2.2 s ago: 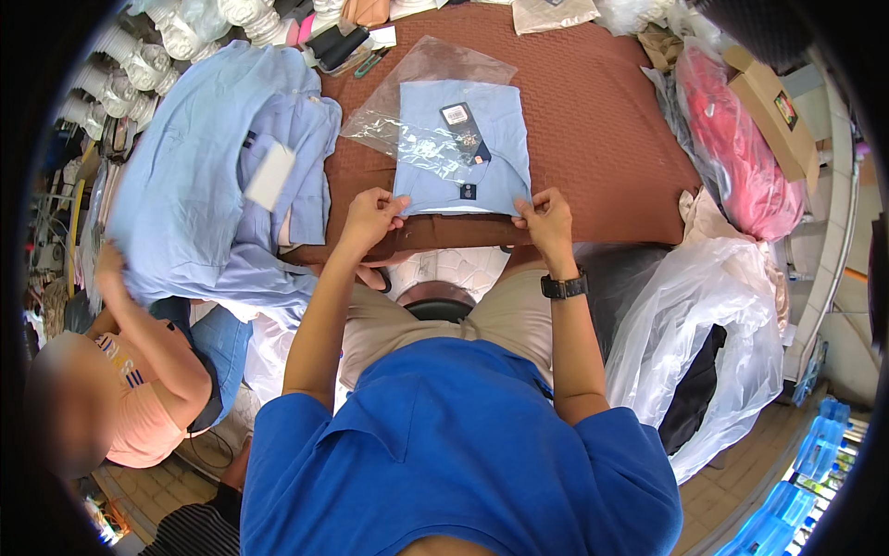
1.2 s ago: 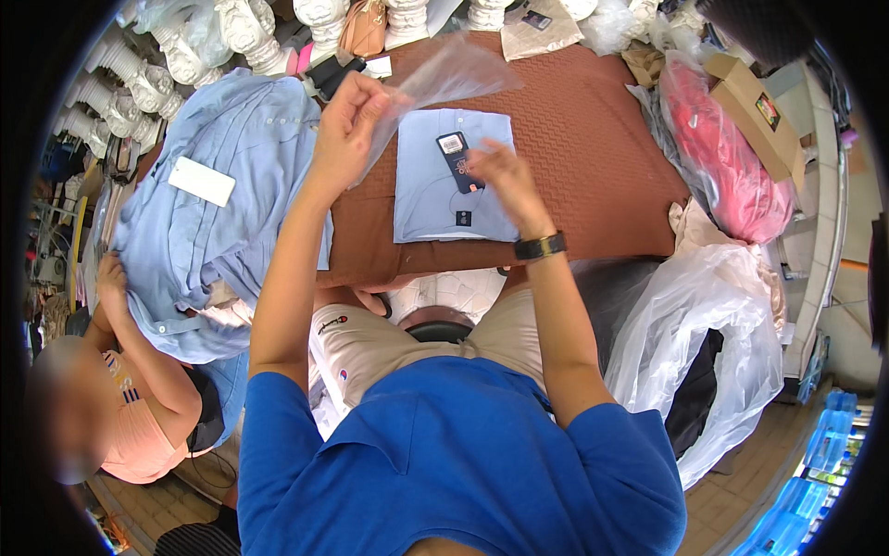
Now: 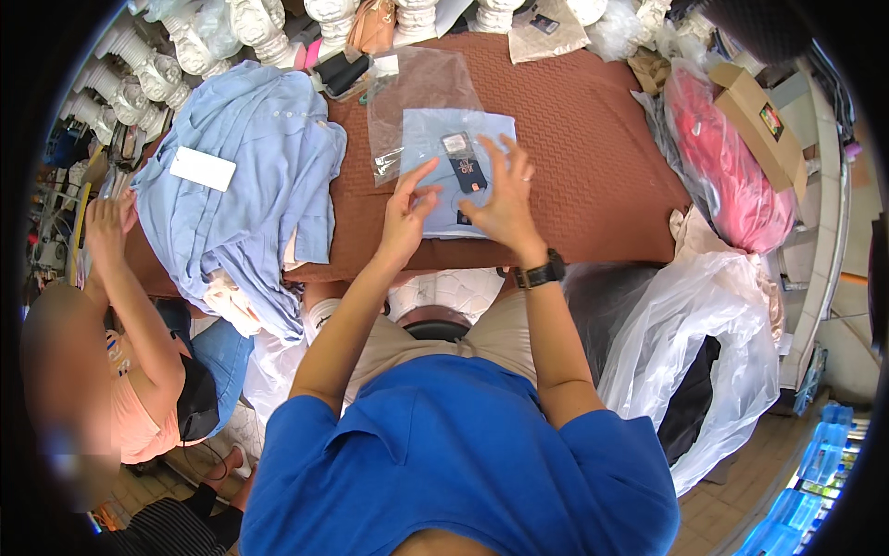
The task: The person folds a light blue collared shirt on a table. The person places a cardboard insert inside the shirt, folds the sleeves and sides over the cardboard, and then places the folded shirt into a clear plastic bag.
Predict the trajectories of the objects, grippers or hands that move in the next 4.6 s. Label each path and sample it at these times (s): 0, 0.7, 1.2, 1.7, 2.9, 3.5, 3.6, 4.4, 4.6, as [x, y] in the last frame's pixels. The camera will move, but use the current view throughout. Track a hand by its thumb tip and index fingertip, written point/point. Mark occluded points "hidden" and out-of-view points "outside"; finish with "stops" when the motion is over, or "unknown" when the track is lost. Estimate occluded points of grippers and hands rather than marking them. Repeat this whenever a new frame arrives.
folded light blue shirt with hang tags: [460, 172] [460, 176] [465, 170] [482, 179] [461, 179] [453, 180] [462, 176] stops
clear plastic garment bag: [420, 110] [445, 76] [458, 69] [459, 69] [453, 82] [453, 88] [464, 83] [464, 95] [459, 95]
left hand: [436, 193]/[439, 161] [416, 90]/[438, 72] [438, 69]/[453, 51] [438, 90]/[460, 74] [490, 118]/[514, 103] [479, 140]/[509, 125] [486, 135]/[518, 121] [473, 158]/[503, 149] [469, 158]/[500, 142]
right hand: [467, 183]/[493, 133] [505, 135]/[534, 142] [489, 138]/[491, 127] [517, 155]/[522, 141] [498, 116]/[495, 108] [502, 133]/[500, 122] [503, 132]/[505, 121] [499, 156]/[520, 144] [496, 154]/[516, 143]

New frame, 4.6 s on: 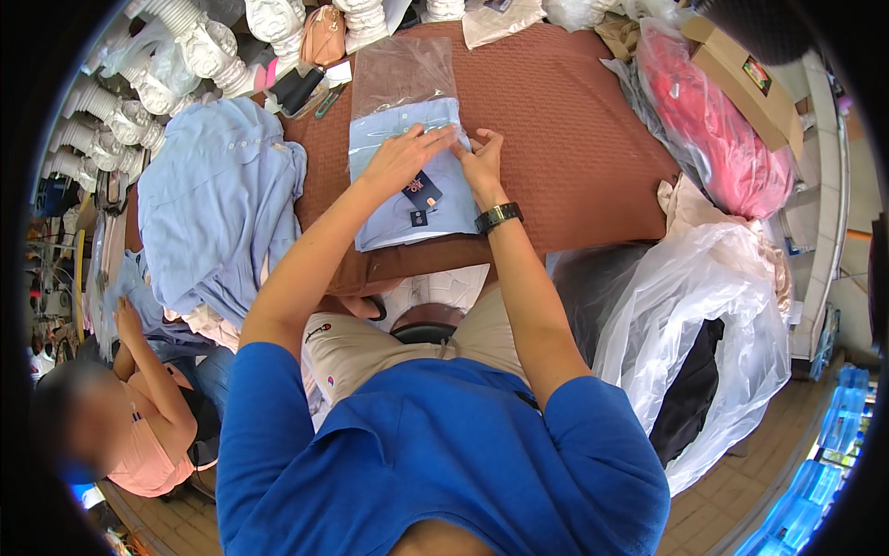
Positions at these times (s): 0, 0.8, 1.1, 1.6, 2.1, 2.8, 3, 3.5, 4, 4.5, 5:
left hand: [425, 157]/[455, 136] [388, 208]/[369, 211] [343, 185]/[382, 186] [404, 201]/[385, 187] [405, 205]/[366, 193] [405, 210]/[371, 195] [405, 211]/[369, 198] [408, 201]/[360, 199] [410, 204]/[360, 202] [405, 196]/[370, 202] [401, 197]/[366, 199]
right hand: [458, 147]/[478, 132] [461, 193]/[463, 195] [458, 190]/[458, 190] [444, 195]/[453, 194] [434, 173]/[411, 139] [415, 192]/[435, 171] [420, 186]/[433, 171] [421, 180]/[428, 170] [414, 125]/[417, 122] [407, 140]/[410, 138] [423, 102]/[427, 98]

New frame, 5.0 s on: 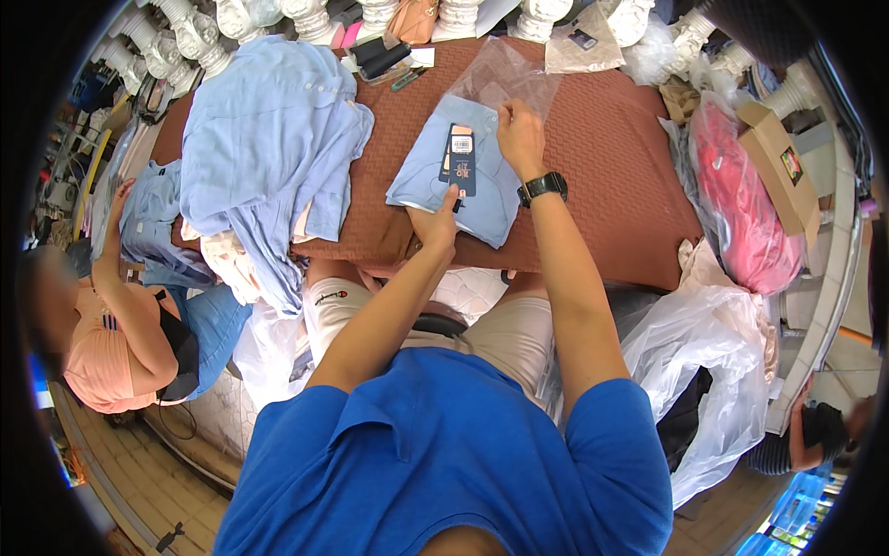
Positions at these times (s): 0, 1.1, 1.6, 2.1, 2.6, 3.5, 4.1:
folded light blue shirt with hang tags: [460, 167] [463, 165] [468, 159] [485, 145] [491, 149] [506, 146] [503, 151]
clear plastic garment bag: [499, 89] [494, 95] [496, 95] [509, 101] [517, 112] [540, 115] [530, 124]
left hand: [455, 189]/[417, 181] [452, 203]/[430, 186] [467, 198]/[440, 171] [480, 179]/[455, 151] [483, 184]/[455, 160] [495, 190]/[469, 158] [495, 187]/[471, 161]
right hand: [504, 109]/[508, 107] [487, 164]/[483, 125] [515, 160]/[497, 134] [515, 157]/[501, 136] [550, 177]/[553, 178] [503, 162]/[508, 145] [521, 177]/[517, 150]

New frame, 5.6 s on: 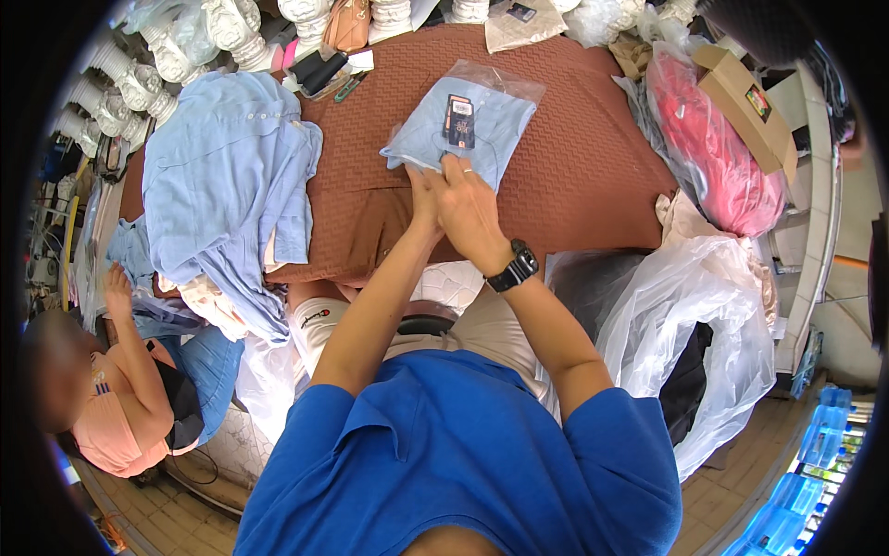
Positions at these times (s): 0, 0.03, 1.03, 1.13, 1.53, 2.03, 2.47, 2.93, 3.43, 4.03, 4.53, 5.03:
folded light blue shirt with hang tags: [460, 129] [460, 130] [447, 153] [447, 152] [443, 154] [445, 155] stops
clear plastic garment bag: [467, 121] [467, 122] [438, 172] [436, 168] [434, 173] [438, 171] [446, 172] [448, 176] stops
left hand: [445, 170]/[434, 156] [445, 171]/[434, 158] [433, 217]/[435, 182] [434, 211]/[430, 175] [458, 239]/[470, 208] [446, 215]/[475, 187] [463, 226]/[474, 191] [447, 168]/[449, 137] [449, 146]/[448, 118] [433, 220]/[471, 194] [427, 216]/[458, 201] [446, 206]/[457, 198]
right hand: [445, 189]/[436, 171] [443, 194]/[435, 175] [457, 203]/[456, 192] [472, 181]/[474, 164] [493, 200]/[496, 189] [453, 254]/[472, 252] [488, 253]/[497, 254] [457, 154]/[467, 129] [458, 137]/[467, 113] [470, 268]/[474, 276] [444, 262]/[436, 268] [439, 263]/[429, 274]

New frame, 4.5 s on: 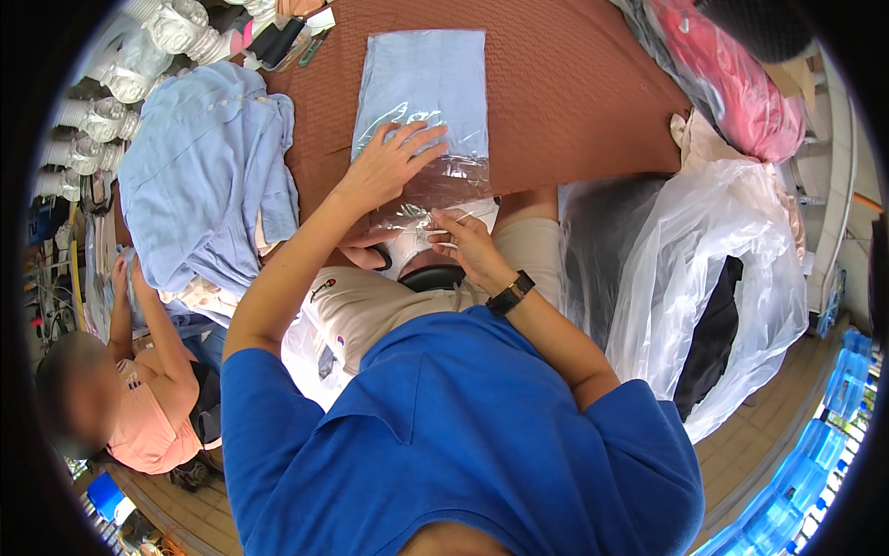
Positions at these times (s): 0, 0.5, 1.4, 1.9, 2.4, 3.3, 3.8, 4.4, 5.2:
clear plastic garment bag: [422, 121] [425, 123] [433, 98] [432, 115] [428, 117] [424, 106] [423, 92] stops
left hand: [412, 164]/[443, 142] [432, 149]/[442, 138] [436, 131]/[447, 113] [386, 157]/[401, 149] [367, 180]/[370, 163] [368, 168]/[371, 165] [365, 135]/[367, 146] [370, 128]/[365, 139] [407, 87]/[395, 63]
right hand: [440, 210]/[433, 217] [434, 211]/[427, 225] [422, 140]/[422, 160] [486, 138]/[480, 132] [522, 155]/[496, 137] [503, 151]/[500, 146] [496, 118]/[503, 128] [492, 110]/[502, 120] [440, 87]/[438, 63]

